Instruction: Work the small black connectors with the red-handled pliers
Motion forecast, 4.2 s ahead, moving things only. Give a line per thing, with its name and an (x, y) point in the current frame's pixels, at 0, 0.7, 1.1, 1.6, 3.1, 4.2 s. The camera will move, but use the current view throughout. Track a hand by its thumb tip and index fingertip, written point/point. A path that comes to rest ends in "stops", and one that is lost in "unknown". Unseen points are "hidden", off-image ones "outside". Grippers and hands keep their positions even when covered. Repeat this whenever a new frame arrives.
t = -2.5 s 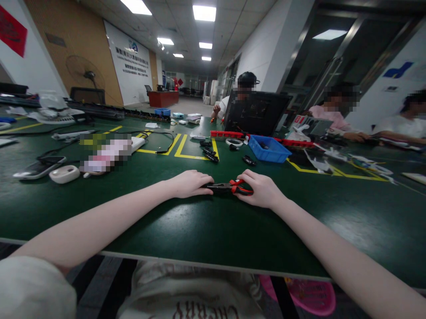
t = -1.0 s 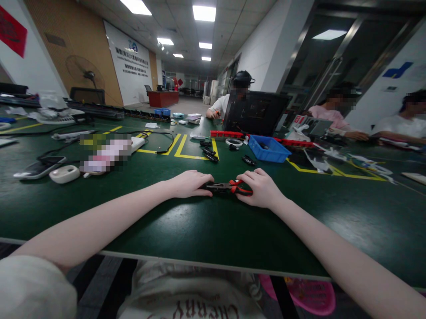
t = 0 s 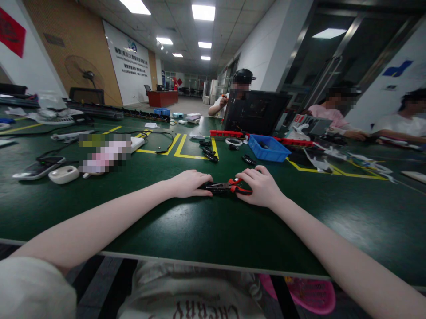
right hand: (238, 190)/(236, 178) (237, 190)/(235, 179) (238, 189)/(236, 176) (239, 187)/(235, 172) (240, 183)/(236, 165) (239, 185)/(238, 174)

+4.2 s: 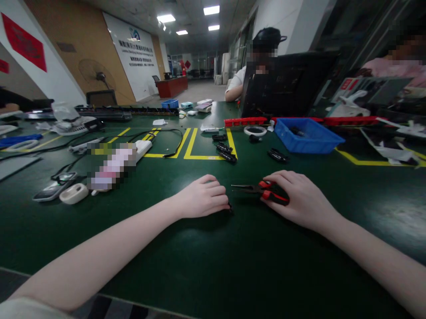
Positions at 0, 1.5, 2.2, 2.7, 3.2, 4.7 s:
red-handled pliers: (265, 191) hidden (279, 192) (244, 165) (245, 166) (240, 173)
small black connector: (226, 206) (229, 189) (227, 194) (220, 190) (222, 187) (224, 180)
left hand: (228, 205)/(223, 203) (232, 189)/(231, 192) (227, 196)/(227, 194) (227, 196)/(227, 182) (229, 195)/(231, 183) (236, 187)/(230, 179)

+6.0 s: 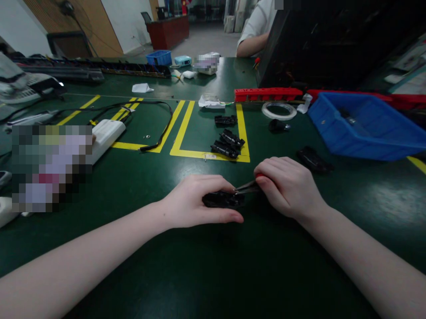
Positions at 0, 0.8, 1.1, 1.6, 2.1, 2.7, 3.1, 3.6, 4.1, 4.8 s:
red-handled pliers: (257, 185) (255, 190) (253, 194) (254, 194) (255, 194) (254, 187) (253, 188) (251, 186) (262, 184) (264, 182)
left hand: (244, 218)/(235, 199) (245, 228)/(236, 207) (244, 231)/(235, 209) (241, 226)/(236, 213) (242, 235)/(237, 202) (240, 217)/(237, 188) (239, 218)/(236, 191) (240, 213)/(233, 185) (242, 207)/(235, 194) (231, 205)/(232, 193)
right hand: (254, 175)/(257, 183) (251, 177)/(256, 188) (249, 180)/(256, 190) (249, 181)/(256, 192) (250, 181)/(259, 192) (250, 175)/(258, 188) (249, 175)/(259, 188) (249, 172)/(253, 181) (271, 160)/(262, 173) (273, 155)/(266, 169)

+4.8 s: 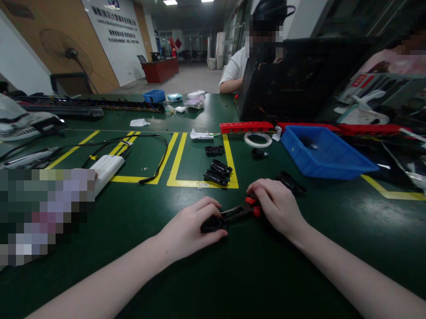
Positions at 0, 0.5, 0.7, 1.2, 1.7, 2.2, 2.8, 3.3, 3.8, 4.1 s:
red-handled pliers: (251, 207) (249, 209) (250, 209) (250, 212) (261, 207) stops
small black connector: (213, 224) (212, 228) (218, 228) (211, 226) (217, 225) (205, 223) (207, 233) (206, 233) (208, 237) (212, 239)
left hand: (224, 234)/(224, 221) (219, 235)/(222, 223) (209, 226)/(222, 225) (207, 225)/(215, 225) (213, 225)/(215, 225) (213, 224)/(212, 225) (211, 233)/(216, 235) (212, 234)/(214, 236) (212, 237)/(218, 237) (208, 232)/(215, 230)
right hand: (254, 185)/(250, 196) (246, 191)/(246, 199) (245, 192)/(246, 198) (246, 200)/(245, 203) (229, 226)/(223, 220) (218, 228)/(216, 230) (220, 228)/(214, 229) (219, 232)/(213, 233) (218, 235)/(216, 236) (221, 230)/(217, 232)

